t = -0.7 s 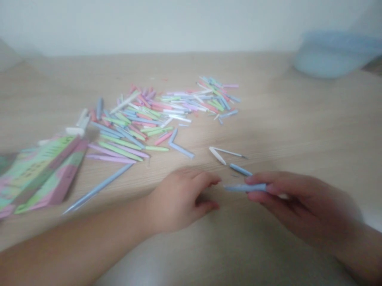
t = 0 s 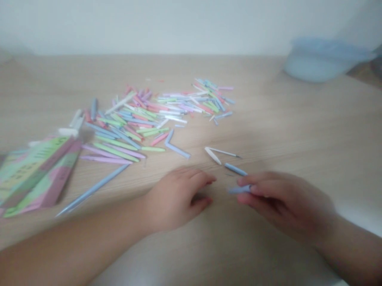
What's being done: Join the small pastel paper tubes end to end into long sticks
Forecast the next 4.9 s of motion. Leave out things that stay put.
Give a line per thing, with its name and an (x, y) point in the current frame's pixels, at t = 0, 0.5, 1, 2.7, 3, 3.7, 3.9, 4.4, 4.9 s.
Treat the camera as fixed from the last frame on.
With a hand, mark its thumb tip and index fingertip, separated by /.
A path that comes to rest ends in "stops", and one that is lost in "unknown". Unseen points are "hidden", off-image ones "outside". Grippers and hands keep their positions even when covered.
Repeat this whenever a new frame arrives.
light blue hollow tube: (242, 190) (236, 189) (218, 211) (197, 169) (186, 182) hidden hidden hidden hidden
small thin blue insert: hidden hidden hidden (208, 164) (208, 164) (206, 174) (205, 176) (208, 178) (208, 180)
left hand: (208, 200)/(213, 183) (208, 200)/(214, 184) (212, 204)/(218, 203) (193, 163)/(192, 165) (179, 148)/(184, 167) (202, 179)/(205, 174) (200, 180)/(198, 183) (199, 180)/(196, 183) (203, 184)/(205, 181)
right hand: (249, 198)/(252, 196) (239, 197)/(242, 194) (222, 231)/(216, 211) (222, 171)/(222, 173) (218, 178)/(215, 177) (212, 177)/(205, 175) (212, 181)/(206, 179) (211, 181)/(211, 184) (211, 183)/(210, 183)

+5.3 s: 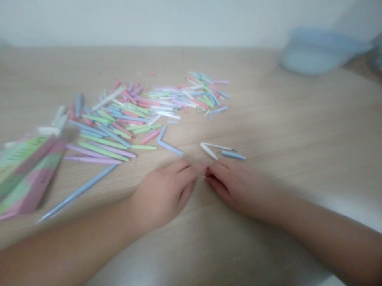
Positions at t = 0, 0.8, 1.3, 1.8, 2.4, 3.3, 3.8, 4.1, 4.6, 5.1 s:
small thin blue insert: (202, 176) (201, 172) (201, 174) (201, 174) (202, 175) (202, 175) (204, 178) (203, 185) (206, 185) (207, 186)
left hand: (191, 180)/(208, 167) (195, 177)/(194, 174) (193, 177)/(195, 177) (193, 175)/(194, 177) (196, 176)/(194, 179) (196, 175)/(194, 179) (198, 181)/(198, 182) (201, 190)/(203, 186) (197, 185)/(204, 187) (196, 186)/(201, 192)
right hand: (207, 178)/(208, 181) (212, 177)/(211, 178) (212, 177)/(211, 179) (212, 179)/(212, 182) (211, 178)/(211, 180) (211, 178)/(211, 180) (210, 181)/(210, 182) (209, 185)/(209, 187) (212, 184)/(212, 185) (213, 185)/(214, 187)

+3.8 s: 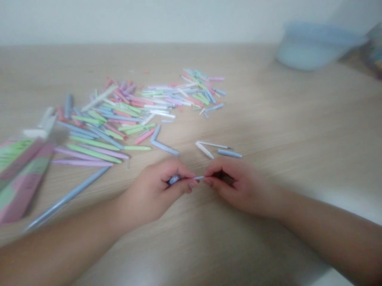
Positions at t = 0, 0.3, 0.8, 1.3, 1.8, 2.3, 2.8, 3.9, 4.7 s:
light blue hollow tube: (174, 180) (175, 183) (174, 184) (175, 184) (176, 185) stops
small thin blue insert: (199, 178) (198, 185) (201, 185) (202, 187) (201, 184) (201, 189) stops
left hand: (193, 182)/(193, 182) (196, 190)/(198, 186) (192, 185)/(200, 187) (191, 187)/(196, 192) (195, 188)/(201, 192) stops
right hand: (206, 180)/(206, 182) (205, 185)/(205, 187) (208, 183)/(208, 185) (208, 185)/(209, 187) (209, 183)/(208, 183) (210, 190)/(211, 195) (207, 193)/(209, 191) (208, 195)/(215, 200) (209, 190)/(216, 197)

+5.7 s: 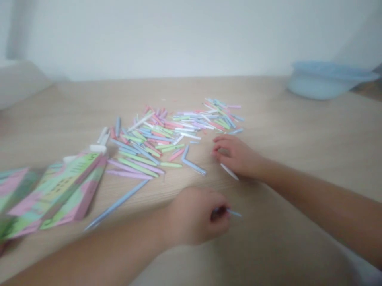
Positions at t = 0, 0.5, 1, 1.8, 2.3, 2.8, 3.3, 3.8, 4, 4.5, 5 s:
light blue hollow tube: (217, 211) hidden hidden (213, 208) (204, 199) (203, 198) (202, 198) (202, 198) (204, 200) hidden hidden
small thin blue insert: (235, 213) (238, 215) (236, 212) (234, 208) (228, 193) (228, 193) (227, 195) (227, 194) (228, 196) (229, 202) (231, 216)
right hand: (215, 154)/(214, 154) (184, 150)/(175, 152) (166, 153)/(170, 155) (200, 152)/(200, 155) (234, 190)/(237, 189) (237, 193)/(238, 193) (237, 195)/(236, 196) (239, 197)/(238, 199) (236, 198)/(234, 197) (238, 204)/(235, 204) (238, 216)/(241, 222)

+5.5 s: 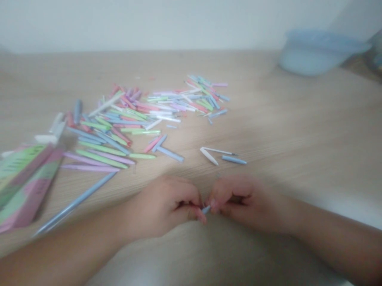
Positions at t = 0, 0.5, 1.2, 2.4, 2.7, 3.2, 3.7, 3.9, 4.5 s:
light blue hollow tube: hidden hidden (180, 189) (191, 170) (200, 176) (202, 176) (205, 182) stops
small thin blue insert: (206, 210) (207, 208) (209, 205) (223, 183) (230, 179) (237, 173) (231, 181) (228, 182) (226, 181)
left hand: (206, 217)/(197, 218) (204, 207)/(197, 209) (177, 193)/(191, 171) (188, 176)/(182, 172) (195, 184)/(194, 174) (197, 183)/(197, 178) stops

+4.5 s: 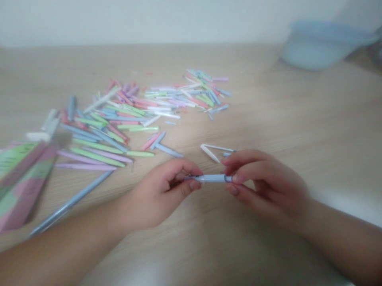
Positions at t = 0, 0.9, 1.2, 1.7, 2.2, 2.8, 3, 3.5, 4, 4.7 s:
light blue hollow tube: (206, 178) (206, 184) (228, 182) (234, 182) (220, 192) (198, 180) (196, 179) stops
left hand: (198, 182)/(200, 178) (200, 188)/(204, 183) (203, 204)/(207, 178) (200, 202)/(206, 181) (202, 202)/(208, 182) (194, 187)/(204, 181) (191, 183)/(197, 181) stops
right hand: (230, 188)/(234, 188) (223, 198)/(221, 195) (230, 196)/(234, 186) (233, 190)/(244, 182) (222, 203)/(225, 199) (227, 178)/(220, 174) (223, 179)/(218, 181) (224, 175)/(220, 180) (236, 170)/(229, 172) (240, 173)/(232, 172)

